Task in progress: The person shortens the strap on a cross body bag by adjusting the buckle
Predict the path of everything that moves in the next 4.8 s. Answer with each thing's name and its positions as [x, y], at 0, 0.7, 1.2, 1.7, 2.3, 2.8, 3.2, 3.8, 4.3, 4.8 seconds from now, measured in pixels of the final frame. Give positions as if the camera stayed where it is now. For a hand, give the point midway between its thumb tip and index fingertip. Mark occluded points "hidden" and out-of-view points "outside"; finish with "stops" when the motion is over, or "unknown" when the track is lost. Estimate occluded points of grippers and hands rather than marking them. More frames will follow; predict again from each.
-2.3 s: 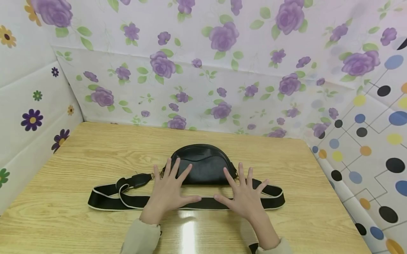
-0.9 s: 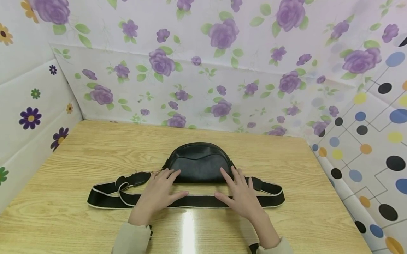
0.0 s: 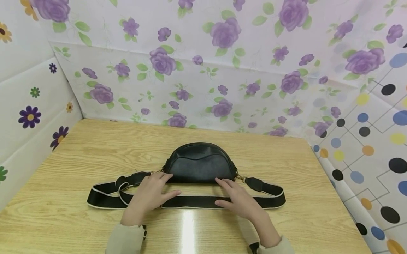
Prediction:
left hand: [175, 181] [171, 183] [169, 185] [166, 188] [161, 197] [161, 202] [162, 202] [164, 200] [166, 199] [171, 196]
right hand: [213, 188] [208, 190] [205, 192] [201, 197] [206, 195] [206, 199] [208, 201] [199, 201] [195, 201] [192, 201]

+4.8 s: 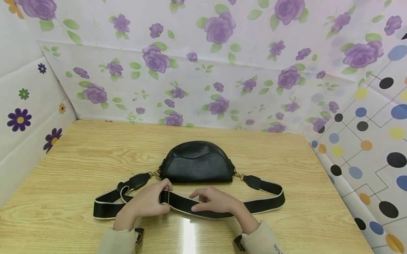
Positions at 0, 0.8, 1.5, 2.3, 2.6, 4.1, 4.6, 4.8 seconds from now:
black bag strap with white edges and metal buckle: [189, 206] [189, 207] [189, 202] [190, 198] [190, 198] [192, 199] stops
left hand: [168, 196] [171, 198] [177, 199] [178, 196] [177, 195] [182, 198] stops
right hand: [189, 201] [186, 198] [188, 196] [191, 192] [191, 192] [187, 192] stops

